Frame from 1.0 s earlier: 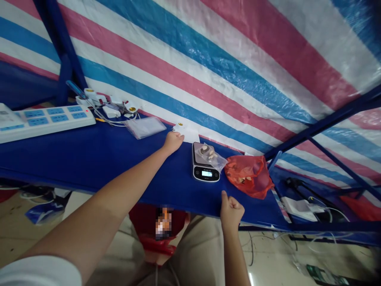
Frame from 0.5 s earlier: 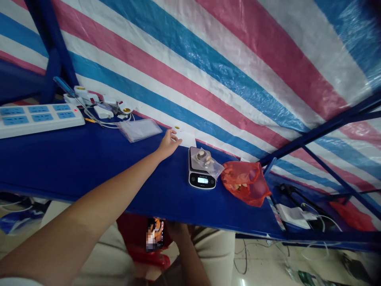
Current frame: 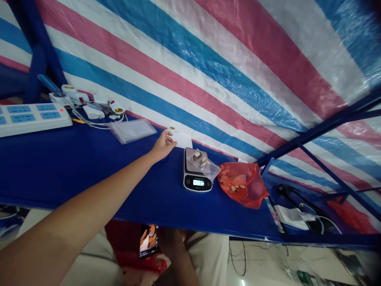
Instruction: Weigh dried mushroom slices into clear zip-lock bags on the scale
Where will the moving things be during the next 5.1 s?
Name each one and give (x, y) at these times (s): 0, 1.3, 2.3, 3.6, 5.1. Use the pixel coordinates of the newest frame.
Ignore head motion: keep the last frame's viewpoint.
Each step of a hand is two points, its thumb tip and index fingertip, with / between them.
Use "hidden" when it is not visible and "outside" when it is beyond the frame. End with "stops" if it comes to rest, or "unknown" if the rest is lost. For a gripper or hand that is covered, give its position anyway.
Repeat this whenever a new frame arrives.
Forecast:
pale mushroom slice: hidden (258, 198) (228, 162) hidden (209, 169)
left hand: (176, 143)/(171, 137) (173, 142)/(170, 138) (175, 142)/(172, 140) (175, 144)/(173, 144) (175, 144)/(174, 144)

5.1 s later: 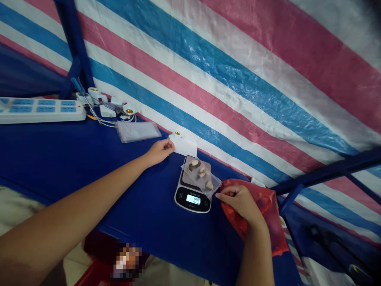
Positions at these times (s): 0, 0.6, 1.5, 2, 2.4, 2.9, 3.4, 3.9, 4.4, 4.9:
red plastic bag: (259, 213) (259, 213) (259, 213) (259, 213) (259, 213) (259, 213) (259, 213) (259, 213) (259, 213) (248, 212)
pale mushroom slice: (209, 185) (209, 185) hidden hidden (214, 183) (217, 183) hidden hidden hidden hidden
pale mushroom slice: (202, 173) (202, 173) (201, 176) (201, 178) (202, 178) (202, 177) (207, 176) (216, 180) (258, 227) hidden
left hand: (175, 150)/(173, 150) (181, 152)/(181, 151) (205, 171)/(207, 172) (204, 171)/(204, 171) (201, 170)/(204, 171) (203, 170)/(205, 171) (204, 168)/(204, 168) (202, 161)/(203, 163) (180, 140)/(180, 140) (178, 140)/(177, 140)
right hand: (215, 194)/(220, 199) (214, 192)/(214, 189) (207, 185)/(210, 184) (216, 182)/(212, 182) (207, 182)/(208, 184) (211, 179)/(208, 180) (217, 178)/(213, 180) (223, 180)/(218, 181) (266, 233)/(267, 240) (258, 203)/(258, 208)

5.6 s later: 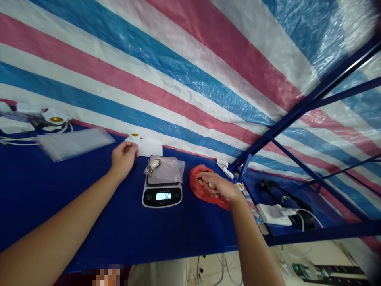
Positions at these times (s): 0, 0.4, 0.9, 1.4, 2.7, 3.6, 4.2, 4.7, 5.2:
red plastic bag: (208, 186) (213, 187) (211, 185) (214, 185) (211, 181) (212, 179) stops
left hand: (138, 146)/(136, 146) (138, 146)/(137, 148) (139, 147)/(139, 151) (140, 148)/(140, 150) (141, 149)/(141, 152) stops
right hand: (204, 172)/(199, 179) (214, 181)/(207, 182) (221, 200)/(209, 190) (200, 181)/(200, 183) (204, 173)/(204, 171) (214, 171)/(213, 172) (210, 169)/(206, 170) unknown

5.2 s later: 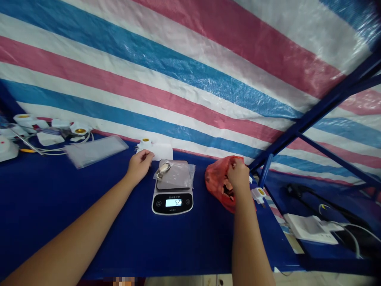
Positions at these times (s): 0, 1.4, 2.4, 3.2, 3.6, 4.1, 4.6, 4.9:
long dark mushroom slice: hidden (209, 175) (178, 178) stops
small pale mushroom slice: hidden (230, 174) (205, 177) (198, 178) (189, 174) (183, 173) stops
right hand: (229, 162)/(229, 160) (217, 174)/(221, 177) (203, 175)/(200, 171) (197, 175)/(200, 173) (192, 172)/(197, 172) (198, 170)/(201, 175) stops

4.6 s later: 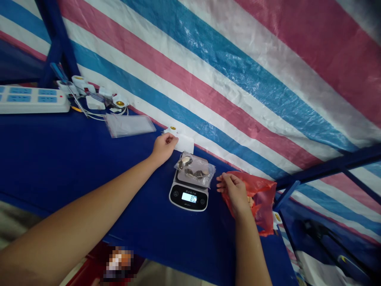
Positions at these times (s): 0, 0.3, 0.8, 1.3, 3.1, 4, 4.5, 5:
red plastic bag: (254, 200) (254, 200) (254, 200) (254, 200) (249, 192) (250, 198) stops
clear zip-lock bag with mushroom slices: (195, 169) (195, 169) (195, 169) (202, 173) (198, 174) stops
left hand: (177, 139)/(175, 143) (178, 139)/(175, 143) (178, 139)/(175, 143) (201, 168)/(205, 167) (184, 146)/(184, 146) unknown
right hand: (222, 172)/(220, 178) (222, 173)/(220, 178) (221, 174)/(219, 178) (209, 178)/(207, 171) (233, 181)/(236, 188) (254, 184)/(252, 191) unknown

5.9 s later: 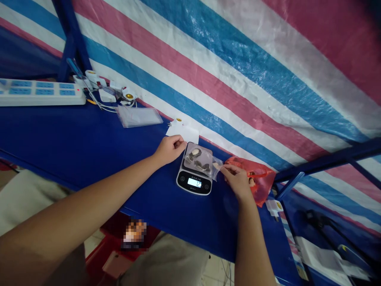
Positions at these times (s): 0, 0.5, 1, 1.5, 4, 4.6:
left hand: (186, 144)/(180, 149) (181, 136)/(176, 139) (175, 132)/(160, 137) (175, 135)/(162, 139) (184, 141)/(185, 140) (183, 141)/(185, 140)
right hand: (220, 167)/(220, 169) (229, 165)/(229, 167) (239, 165)/(253, 179) (234, 163)/(245, 175) (227, 175)/(229, 174) (231, 172)/(233, 169)

